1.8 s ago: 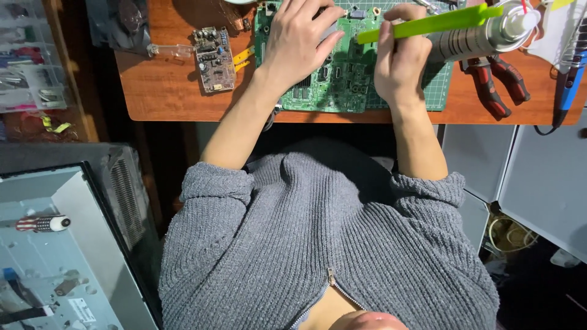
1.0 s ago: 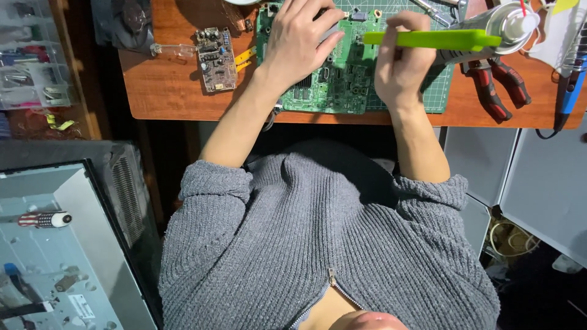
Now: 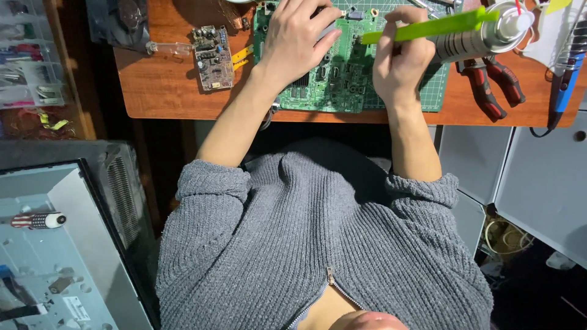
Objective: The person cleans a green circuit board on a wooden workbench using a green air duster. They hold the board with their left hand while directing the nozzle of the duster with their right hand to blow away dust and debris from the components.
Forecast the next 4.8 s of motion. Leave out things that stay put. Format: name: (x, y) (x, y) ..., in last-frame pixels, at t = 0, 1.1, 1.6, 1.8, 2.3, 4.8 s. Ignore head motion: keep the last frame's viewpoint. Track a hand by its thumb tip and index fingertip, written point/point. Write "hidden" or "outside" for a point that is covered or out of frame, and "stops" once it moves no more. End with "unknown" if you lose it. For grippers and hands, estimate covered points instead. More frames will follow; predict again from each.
lime green cleaning brush: (428, 27) (423, 33) (430, 58) (430, 50) (424, 42) (420, 41)
right hand: (391, 24)/(385, 23) (389, 31)/(381, 31) (390, 47)/(384, 40) (391, 44)/(385, 38) (378, 36)/(377, 40) (377, 40)/(373, 46)

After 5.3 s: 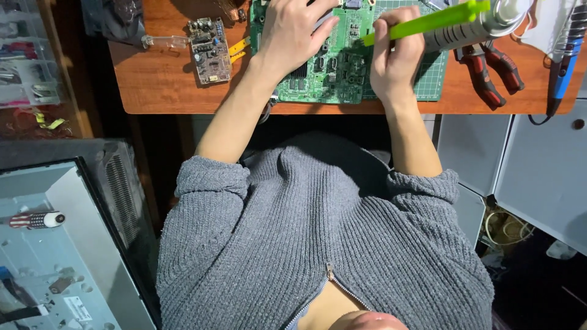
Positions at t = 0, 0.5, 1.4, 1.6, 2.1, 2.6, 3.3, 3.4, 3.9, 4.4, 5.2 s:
lime green cleaning brush: (425, 23) (417, 33) (427, 23) (428, 20) (422, 20) (423, 35) (427, 30) (433, 28) (429, 32) (435, 32) (426, 41)
right hand: (381, 22)/(376, 30) (372, 26)/(370, 33) (378, 21)/(373, 26) (383, 18)/(378, 24) (378, 21)/(372, 20) (381, 22)/(372, 20) (380, 20)/(377, 29) (390, 18)/(385, 27) stops

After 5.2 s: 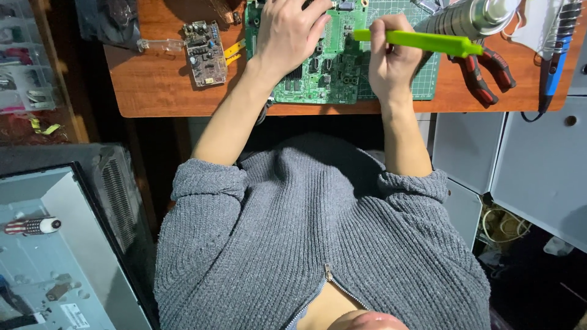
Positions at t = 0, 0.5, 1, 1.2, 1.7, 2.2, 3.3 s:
lime green cleaning brush: (418, 41) (423, 52) (417, 56) (412, 59) (407, 59) (406, 55) (418, 45)
left hand: (328, 13)/(327, 3) (320, 27)/(339, 26) (318, 17)/(342, 26) (320, 15)/(337, 26) (321, 17)/(338, 27) (323, 18)/(339, 28) (318, 21)/(337, 19)
right hand: (382, 22)/(376, 33) (400, 20)/(392, 5) (390, 20)/(384, 25) (380, 20)/(374, 28) (363, 27)/(364, 31) (366, 24)/(369, 27) (382, 23)/(378, 16)

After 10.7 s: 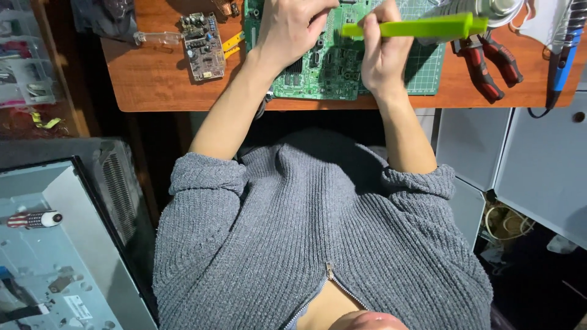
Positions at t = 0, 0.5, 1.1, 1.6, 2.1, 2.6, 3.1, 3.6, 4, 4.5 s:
lime green cleaning brush: (413, 28) (414, 32) (400, 37) (401, 37) (398, 41) (399, 40) (404, 36) (399, 38) (410, 41) (417, 59)
left hand: (326, 7)/(333, 6) (326, 5)/(331, 5) (326, 5)/(331, 6) (327, 7)/(333, 5) (327, 5)/(331, 7) (327, 4)/(331, 6) (327, 4)/(332, 7) (327, 5)/(333, 7) (327, 5)/(332, 5) (318, 5)/outside
right hand: (371, 17)/(365, 27) (375, 16)/(367, 28) (367, 14)/(361, 25) (367, 14)/(365, 28) (367, 16)/(363, 27) (367, 14)/(363, 27) (369, 14)/(360, 27) (366, 13)/(360, 27) (373, 20)/(364, 38) (409, 30)/(396, 18)

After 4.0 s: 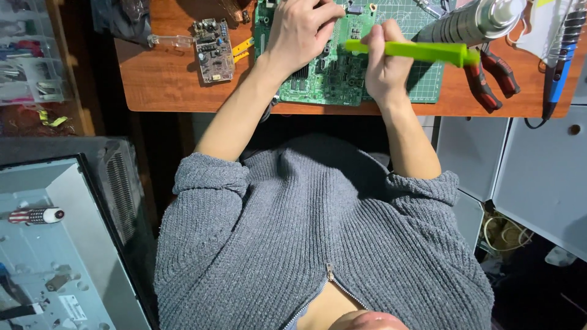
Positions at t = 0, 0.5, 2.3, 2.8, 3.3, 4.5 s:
lime green cleaning brush: (412, 50) (419, 67) (407, 54) (420, 54) stops
left hand: (333, 15)/(338, 14) (325, 15)/(344, 4) unknown
right hand: (377, 29)/(368, 46) (412, 38)/(399, 28) (375, 30)/(367, 46) (391, 28)/(374, 38) stops

